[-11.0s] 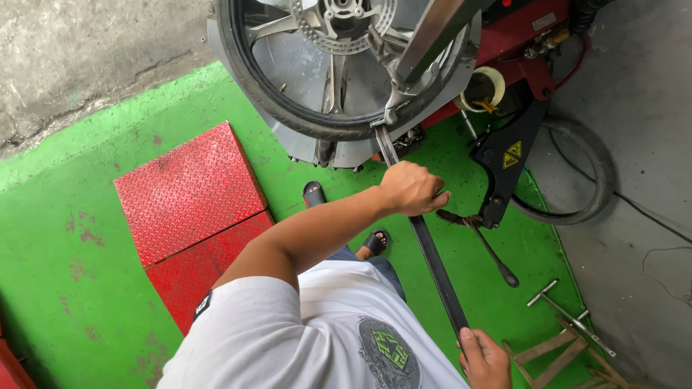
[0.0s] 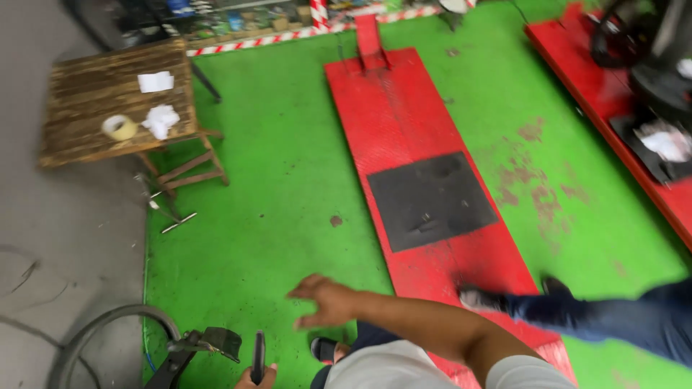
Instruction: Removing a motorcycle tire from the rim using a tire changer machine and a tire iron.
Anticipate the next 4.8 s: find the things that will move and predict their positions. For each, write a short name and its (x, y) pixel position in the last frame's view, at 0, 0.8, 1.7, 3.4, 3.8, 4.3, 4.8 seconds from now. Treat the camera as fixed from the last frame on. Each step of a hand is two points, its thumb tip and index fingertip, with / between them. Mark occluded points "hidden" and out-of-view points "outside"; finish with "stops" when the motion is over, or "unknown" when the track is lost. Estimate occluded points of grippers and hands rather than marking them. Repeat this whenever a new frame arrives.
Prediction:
long steel tire iron: (258, 357) outside outside hidden outside outside outside
right hand: (302, 324)/(290, 296) (257, 335)/(267, 331) (198, 351)/(204, 332) unknown

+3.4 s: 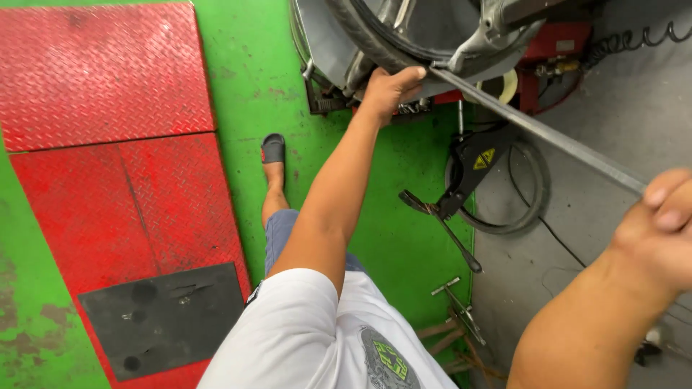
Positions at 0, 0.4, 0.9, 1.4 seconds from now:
long steel tire iron: hidden (541, 158) (493, 189) (562, 147)
left hand: (422, 66)/(420, 63) (420, 65)/(416, 60) (446, 89)/(459, 97) (447, 64)/(464, 81)

